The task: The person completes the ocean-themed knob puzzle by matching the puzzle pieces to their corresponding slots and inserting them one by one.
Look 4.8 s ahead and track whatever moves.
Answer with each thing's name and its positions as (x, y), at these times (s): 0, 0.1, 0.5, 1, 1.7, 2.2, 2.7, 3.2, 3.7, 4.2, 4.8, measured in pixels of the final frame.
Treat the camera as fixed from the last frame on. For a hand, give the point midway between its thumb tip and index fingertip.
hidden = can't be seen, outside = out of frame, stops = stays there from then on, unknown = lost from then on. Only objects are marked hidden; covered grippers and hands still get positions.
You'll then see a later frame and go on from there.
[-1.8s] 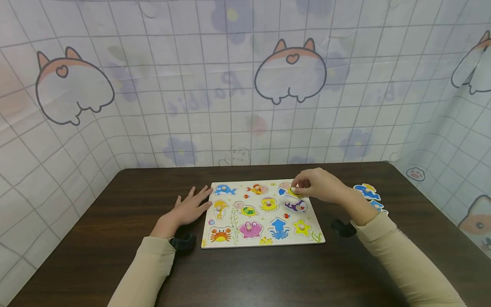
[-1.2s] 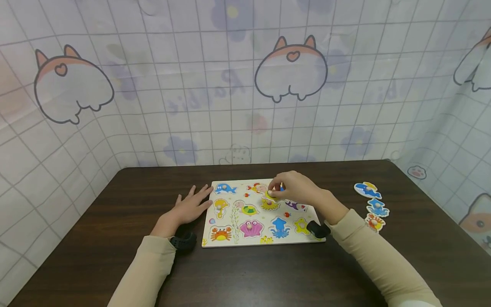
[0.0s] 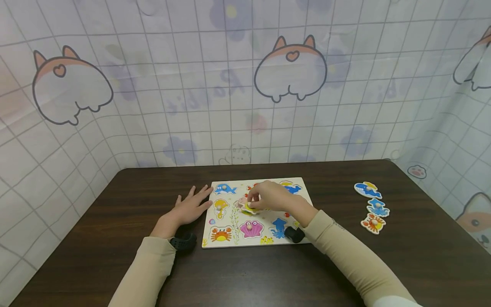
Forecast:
right hand: (248, 204) (248, 204) (246, 207) (245, 207) (244, 207) (252, 196) (268, 182) (296, 172) (326, 169) (347, 174) (363, 185)

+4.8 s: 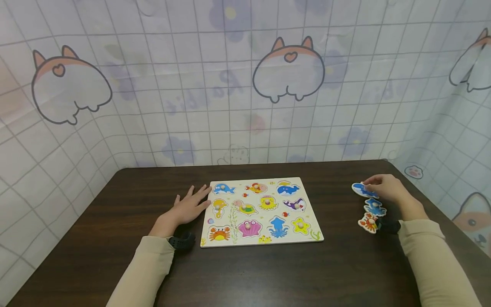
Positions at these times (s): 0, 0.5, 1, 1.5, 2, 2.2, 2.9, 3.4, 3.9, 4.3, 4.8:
blue whale puzzle piece: (366, 189) (366, 190) (365, 188) (360, 179) (341, 175) (332, 174) (305, 176) (291, 183) (288, 188) stops
right hand: (360, 184) (362, 187) (361, 185) (356, 177) (337, 172) (329, 172) (304, 174) (290, 179) (287, 184) stops

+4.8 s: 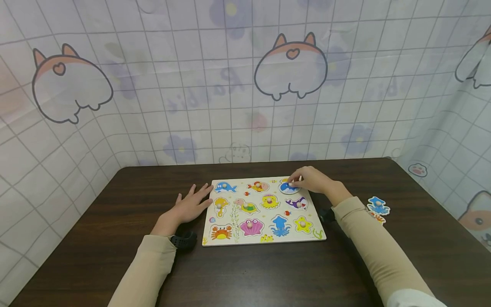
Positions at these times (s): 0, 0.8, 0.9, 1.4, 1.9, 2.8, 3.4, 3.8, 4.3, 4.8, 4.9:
blue squid puzzle piece: (377, 206) (377, 206) (377, 206) (377, 206) (377, 206) (377, 206) (377, 206) (378, 206) (378, 205) (374, 196) (371, 195)
right hand: (287, 183) (287, 184) (287, 184) (291, 179) (302, 177) (346, 186) (365, 197) (369, 201) (371, 202) (366, 194) (362, 192)

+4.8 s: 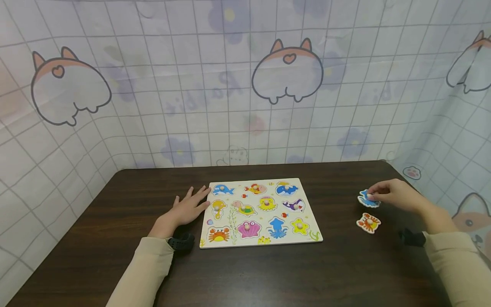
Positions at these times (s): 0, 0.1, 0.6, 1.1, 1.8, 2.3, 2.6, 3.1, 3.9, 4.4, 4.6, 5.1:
blue squid puzzle piece: (369, 198) (366, 196) (345, 194) (322, 201) (296, 211) (282, 221) (279, 225) stops
right hand: (361, 196) (357, 194) (338, 191) (315, 197) (292, 208) (280, 217) (276, 220) (274, 222) stops

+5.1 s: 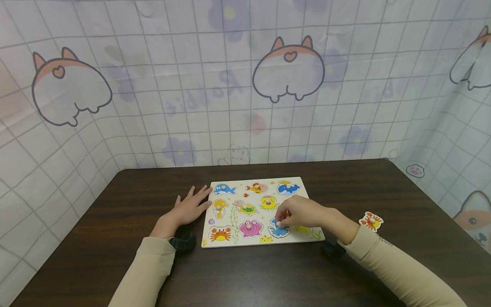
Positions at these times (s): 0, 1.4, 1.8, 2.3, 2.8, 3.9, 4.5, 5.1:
orange crab puzzle piece: (371, 222) (371, 222) (371, 222) (371, 222) (371, 222) (369, 220) (355, 210) (327, 201)
right hand: (275, 223) (292, 211) (315, 205) (344, 207) (361, 213) (365, 217) (350, 207) (322, 200)

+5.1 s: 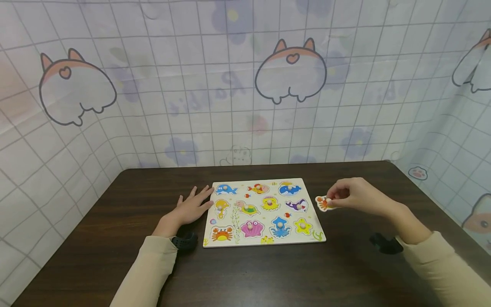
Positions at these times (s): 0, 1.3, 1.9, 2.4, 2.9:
orange crab puzzle piece: (328, 202) (264, 209) (237, 219) (224, 228) (222, 231)
right hand: (324, 201) (263, 208) (238, 218) (226, 223) (223, 226)

